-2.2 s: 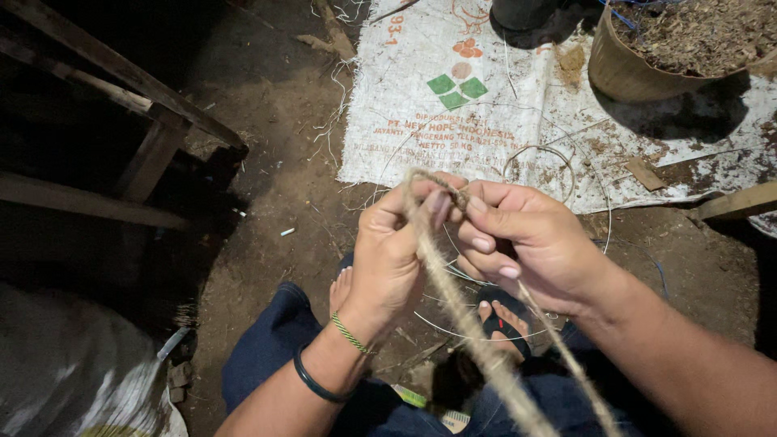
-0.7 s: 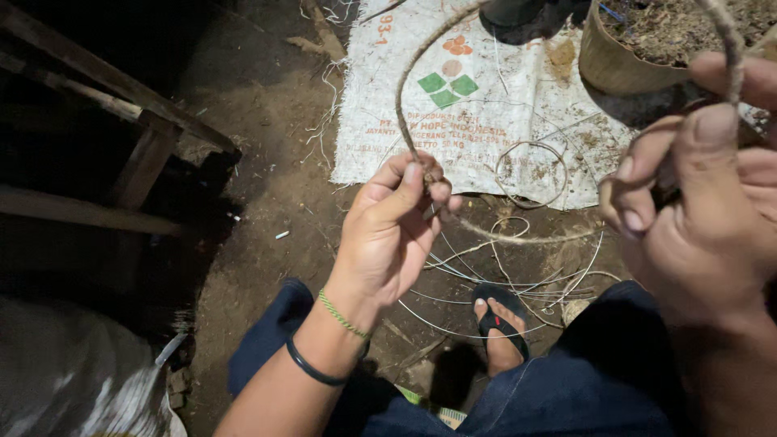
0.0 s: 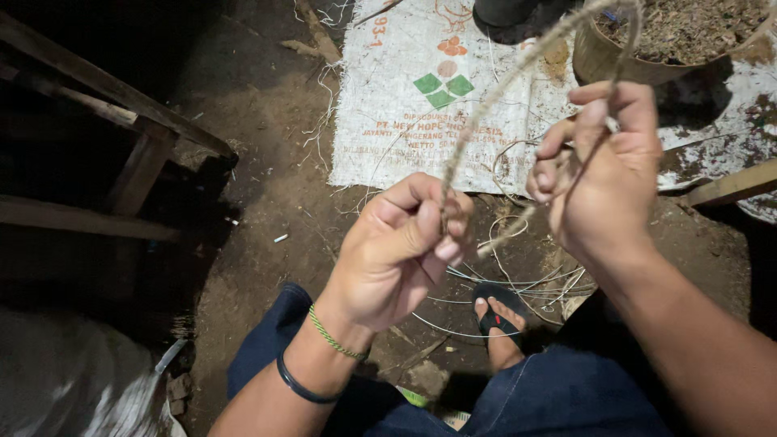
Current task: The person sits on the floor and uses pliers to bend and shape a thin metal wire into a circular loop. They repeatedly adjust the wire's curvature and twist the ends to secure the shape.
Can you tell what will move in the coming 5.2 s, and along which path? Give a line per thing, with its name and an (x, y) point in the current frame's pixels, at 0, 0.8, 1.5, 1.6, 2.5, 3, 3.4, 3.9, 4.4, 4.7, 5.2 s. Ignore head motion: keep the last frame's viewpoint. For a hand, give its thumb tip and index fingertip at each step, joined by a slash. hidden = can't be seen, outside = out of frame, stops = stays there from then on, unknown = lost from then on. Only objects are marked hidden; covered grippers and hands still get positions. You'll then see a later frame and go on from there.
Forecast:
twine-wrapped wire hoop: (540, 127) (547, 120) (519, 109) (510, 110) (481, 181) (482, 191) (494, 209) outside outside (772, 295) outside
left hand: (431, 208)/(445, 209) (428, 210)/(436, 185) (387, 171)/(397, 163) (378, 165)/(388, 160) (410, 172)/(416, 181) (416, 180)/(422, 189) (430, 198)/(432, 208) (685, 235)/(673, 234) (713, 270)/(703, 277) stops
right hand: (593, 100)/(581, 98) (616, 84)/(594, 93) (633, 102)/(612, 105) (620, 109)/(602, 108) outside outside outside outside outside outside outside

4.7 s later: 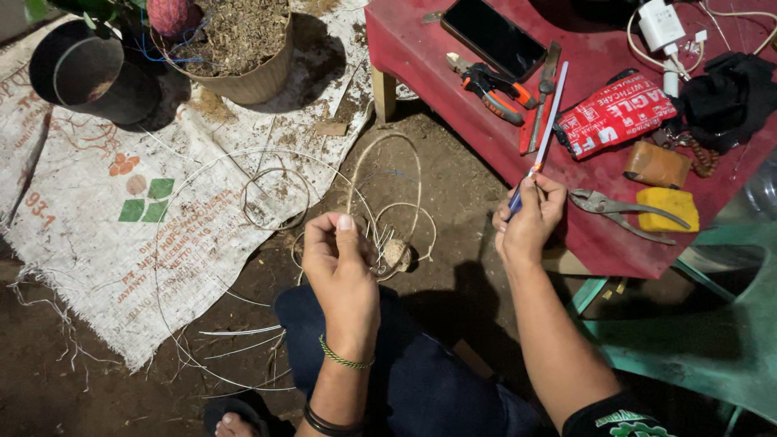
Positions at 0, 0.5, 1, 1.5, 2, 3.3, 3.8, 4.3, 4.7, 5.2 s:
twine-wrapped wire hoop: (384, 200) (386, 201) (387, 199) (389, 199) (391, 198) (381, 185) (173, 245) (221, 293) (206, 312) (189, 329)
purple lighter: (517, 198) (518, 198) (519, 198) (522, 197) (522, 197) (533, 206) (559, 115) (465, 182) (218, 359) (197, 421)
white hot glue stick: (551, 114) (551, 114) (551, 114) (551, 114) (551, 114) (551, 114) (538, 106) (429, 183) outside outside
left hand: (345, 217)/(351, 223) (346, 217)/(352, 224) (348, 217)/(353, 224) (351, 217)/(356, 224) (350, 216)/(356, 222) (333, 205)/(341, 212) (51, 316)/(77, 309) (84, 404)/(98, 398) (80, 420)/(98, 409) (81, 427)/(96, 415)
right hand: (530, 177)/(539, 180) (531, 176)/(539, 179) (534, 176)/(542, 179) (535, 177)/(543, 179) (535, 176)/(542, 178) (514, 188)/(530, 185) (528, 130)/(541, 135) (346, 212)/(353, 190) (139, 381)/(125, 357) (122, 425)/(84, 414)

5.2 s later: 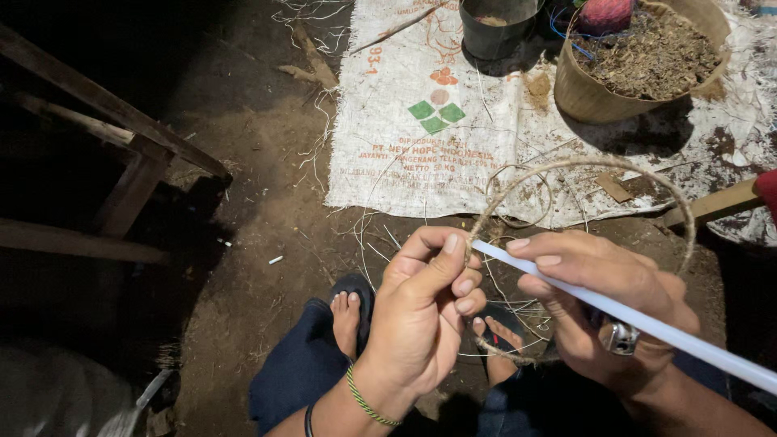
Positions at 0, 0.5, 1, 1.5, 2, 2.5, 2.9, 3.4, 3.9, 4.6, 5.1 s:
twine-wrapped wire hoop: (580, 257) (586, 267) (590, 272) (571, 257) (569, 256) (539, 283) (515, 295) (574, 246) (565, 248) (569, 275) (554, 258)
purple lighter: (614, 334) (620, 345) (616, 352) (687, 269) (741, 206) (618, 180) (558, 185) (728, 181) (735, 192) (711, 183) (690, 176)
white hot glue stick: (625, 313) (635, 323) (640, 337) (696, 233) (731, 170) (690, 157) (651, 161) (751, 155) (753, 161) (735, 159) (726, 156)
left hand: (451, 240)/(457, 242) (455, 246)/(461, 248) (458, 248)/(464, 250) (440, 239)/(449, 240) (452, 251)/(469, 248) (485, 305)/(496, 324) (504, 360)/(517, 372) (479, 261)/(502, 264) (464, 247)/(478, 246) (501, 296)/(539, 296) (469, 270)/(483, 273)
right hand: (520, 274)/(552, 254) (534, 273)/(567, 257) (525, 277)/(563, 263) (668, 246)/(719, 210) (690, 156)/(695, 149) (573, 147)/(574, 145) (516, 164)/(510, 159) (692, 137)/(696, 132) (693, 153)/(706, 142) (663, 134)/(666, 138) (649, 140)/(647, 139)

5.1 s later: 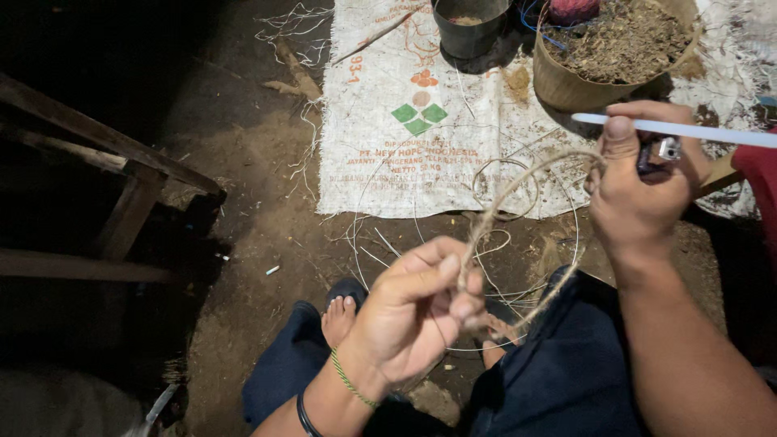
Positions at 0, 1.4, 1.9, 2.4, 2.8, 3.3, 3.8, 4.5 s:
twine-wrapped wire hoop: (532, 243) (495, 248) (497, 252) (519, 242) (464, 173) (460, 166) (472, 188) (491, 217)
purple lighter: (658, 153) outside outside hidden hidden hidden hidden hidden
white hot glue stick: (682, 130) outside outside outside hidden hidden hidden hidden
left hand: (449, 259)/(463, 262) (470, 302)/(489, 299) (472, 282)/(489, 274) (465, 259)/(489, 255) (363, 181)/(389, 178) (360, 170)/(374, 215) (371, 183)/(400, 186) (402, 200)/(434, 196)
right hand: (615, 122)/(615, 120) outside outside outside (578, 165)/(552, 149) (550, 99)/(539, 131) (536, 110)/(519, 136) (514, 134)/(498, 125)

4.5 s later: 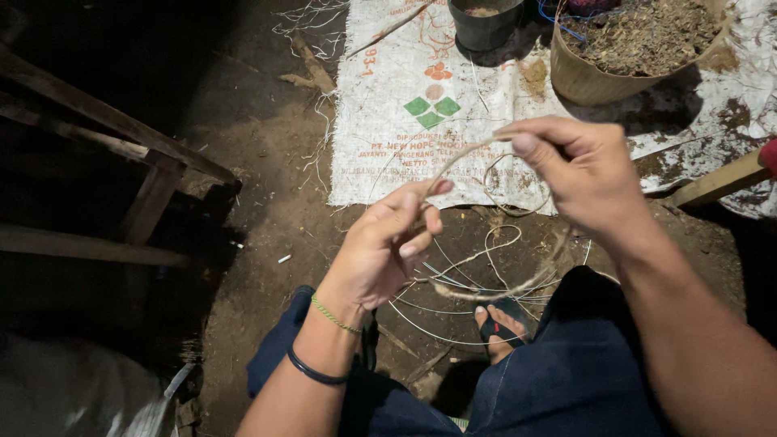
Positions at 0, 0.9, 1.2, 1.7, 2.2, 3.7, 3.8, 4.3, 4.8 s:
twine-wrapped wire hoop: (498, 216) (434, 136) (438, 120) (432, 110) (431, 111) (413, 92) (414, 99) (467, 185) (467, 212)
left hand: (408, 197)/(440, 193) (341, 172)/(370, 159) (334, 166)/(361, 161) (351, 183)/(376, 160) (367, 182)/(387, 162) (379, 190)/(372, 156) (379, 189)/(373, 158) (406, 203)/(408, 176) (395, 196)/(405, 171)
right hand: (523, 131)/(507, 122) (537, 119)/(502, 109) (555, 113)/(515, 99) (532, 119)/(507, 108) (529, 117)/(505, 108) (476, 163)/(481, 126) (481, 157)/(480, 120) (528, 118)/(510, 116) (508, 145)/(489, 137)

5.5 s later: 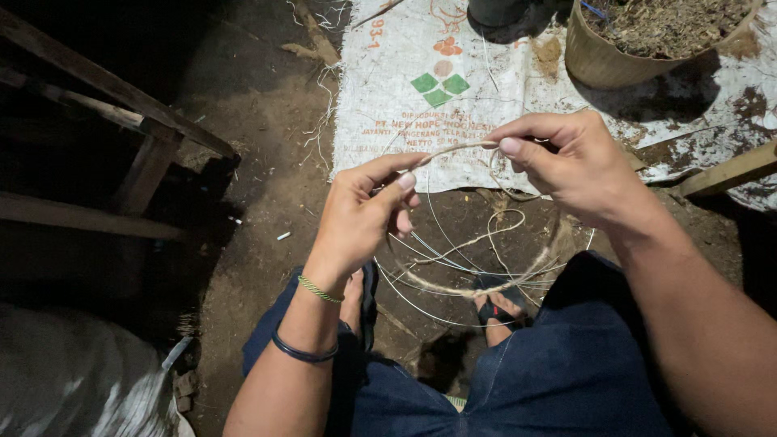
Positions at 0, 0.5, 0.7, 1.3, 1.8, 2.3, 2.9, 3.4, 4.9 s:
twine-wrapped wire hoop: (474, 218) (433, 176) (451, 130) (468, 100) (475, 104) (463, 94) (489, 93) (479, 110) (530, 167)
left hand: (410, 181)/(425, 158) (361, 150)/(370, 132) (371, 161)/(375, 136) (442, 185)/(434, 177) (455, 193)/(444, 176) (409, 170)/(405, 141) (425, 176)/(454, 167) (406, 172)/(429, 157) (405, 193)/(402, 211)
right hand: (503, 150)/(487, 145) (512, 132)/(479, 129) (538, 107)/(513, 101) (578, 105)/(532, 136) (587, 101)/(558, 155) (582, 80)/(544, 78) (589, 83)/(578, 83) (582, 83)/(567, 84) (571, 181)/(584, 169)

